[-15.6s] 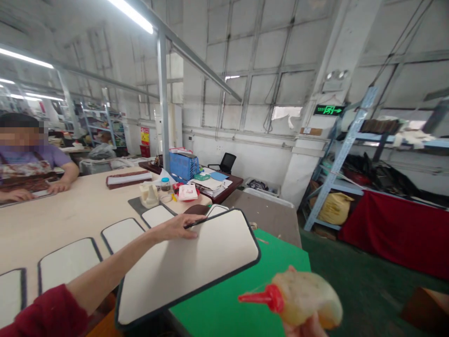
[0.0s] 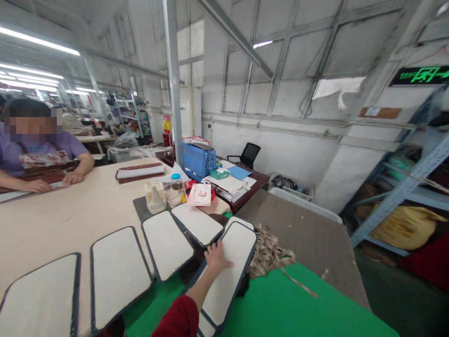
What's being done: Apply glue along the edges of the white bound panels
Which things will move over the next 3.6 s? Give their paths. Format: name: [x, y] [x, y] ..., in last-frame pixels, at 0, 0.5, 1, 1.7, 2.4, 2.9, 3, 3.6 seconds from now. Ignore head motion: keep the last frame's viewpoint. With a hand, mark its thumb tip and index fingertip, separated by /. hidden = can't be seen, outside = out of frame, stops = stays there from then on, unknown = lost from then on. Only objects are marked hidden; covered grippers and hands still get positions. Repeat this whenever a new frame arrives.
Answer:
white panel with dark binding: [226, 271] [235, 306] [227, 315] stops
left hand: [231, 268]/[219, 241] [241, 295]/[242, 264] unknown

